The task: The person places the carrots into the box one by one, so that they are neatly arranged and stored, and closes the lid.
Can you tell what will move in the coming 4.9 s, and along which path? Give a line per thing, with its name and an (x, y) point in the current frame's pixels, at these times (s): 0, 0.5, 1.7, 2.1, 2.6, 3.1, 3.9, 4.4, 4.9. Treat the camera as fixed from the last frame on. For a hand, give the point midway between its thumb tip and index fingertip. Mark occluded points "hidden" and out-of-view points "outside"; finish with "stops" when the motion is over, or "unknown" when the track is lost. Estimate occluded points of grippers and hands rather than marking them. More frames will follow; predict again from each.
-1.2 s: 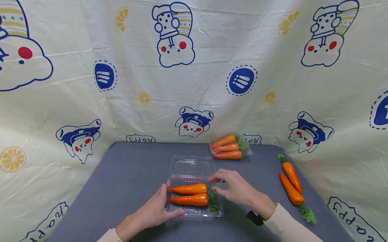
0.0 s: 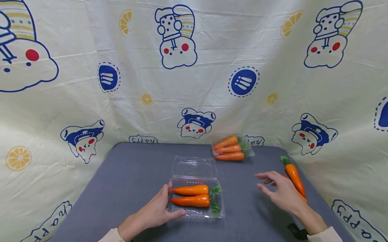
orange toy carrot: (301, 197) (301, 197) (293, 191) (292, 191) (291, 190) (289, 188) (281, 183) (274, 178) (263, 174)
right hand: (260, 180) (280, 179) (294, 190) (294, 190) (293, 190) (291, 187) (284, 181) (278, 176) (268, 174)

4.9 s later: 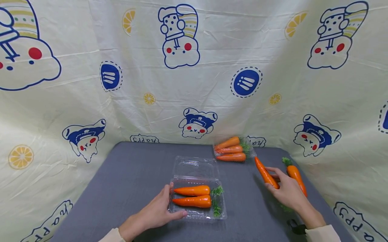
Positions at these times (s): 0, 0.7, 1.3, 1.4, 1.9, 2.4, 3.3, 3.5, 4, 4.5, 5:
orange toy carrot: (267, 175) (249, 172) (228, 170) (225, 171) (206, 171) (195, 177) (194, 189) (195, 190) (195, 196) (193, 202) (189, 206)
right hand: (270, 175) (252, 172) (232, 170) (228, 170) (210, 170) (200, 177) (198, 189) (199, 191) (199, 197) (202, 205) (202, 210)

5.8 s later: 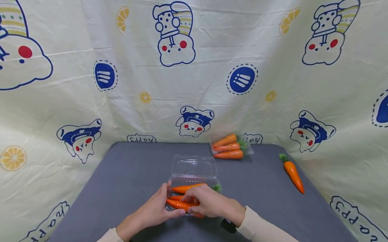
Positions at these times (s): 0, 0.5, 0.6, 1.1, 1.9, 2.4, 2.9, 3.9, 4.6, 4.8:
orange toy carrot: (184, 206) (187, 210) (187, 209) (188, 210) (192, 209) stops
orange toy carrot: (293, 175) (293, 175) (293, 175) (293, 175) (293, 175) (293, 175) (293, 175) (290, 171) (286, 176) (280, 176)
right hand: (191, 206) (193, 209) (193, 209) (194, 204) (213, 183) (236, 172) (261, 165) (288, 171) (283, 174) (281, 173)

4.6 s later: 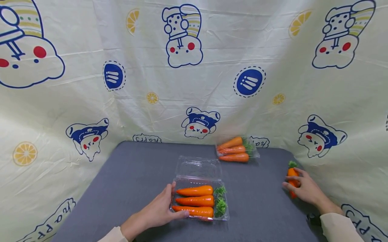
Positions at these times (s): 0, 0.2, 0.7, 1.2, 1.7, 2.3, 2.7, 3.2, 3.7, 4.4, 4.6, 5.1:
orange toy carrot: (293, 181) (287, 181) (280, 185) (275, 186) (273, 184) (269, 176) (262, 173) (254, 170) (244, 169) (223, 167) (216, 167) (210, 165)
right hand: (290, 179) (288, 178) (285, 183) (281, 184) (279, 183) (275, 176) (268, 173) (260, 170) (252, 171) (230, 170) (224, 171) (217, 166)

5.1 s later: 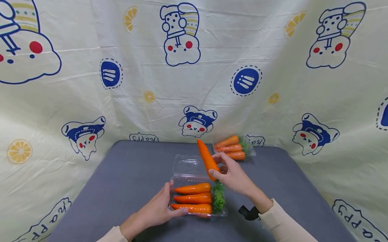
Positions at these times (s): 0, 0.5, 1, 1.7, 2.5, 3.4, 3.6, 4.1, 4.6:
orange toy carrot: (209, 161) (206, 165) (202, 182) (199, 194) (194, 197) stops
right hand: (215, 164) (211, 171) (210, 188) (209, 197) (206, 199) (204, 199) (204, 198) (204, 194) (218, 175)

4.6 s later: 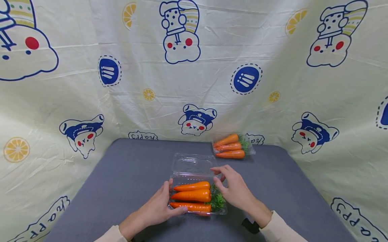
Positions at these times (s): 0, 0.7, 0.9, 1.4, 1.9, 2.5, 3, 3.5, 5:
left hand: (188, 193) (188, 193) (186, 188) (180, 175) (180, 174) (180, 173) (179, 176) (178, 178) (179, 196)
right hand: (218, 174) (225, 177) (225, 176) (224, 175) (223, 174) (225, 174) (226, 178) (228, 181) (230, 198)

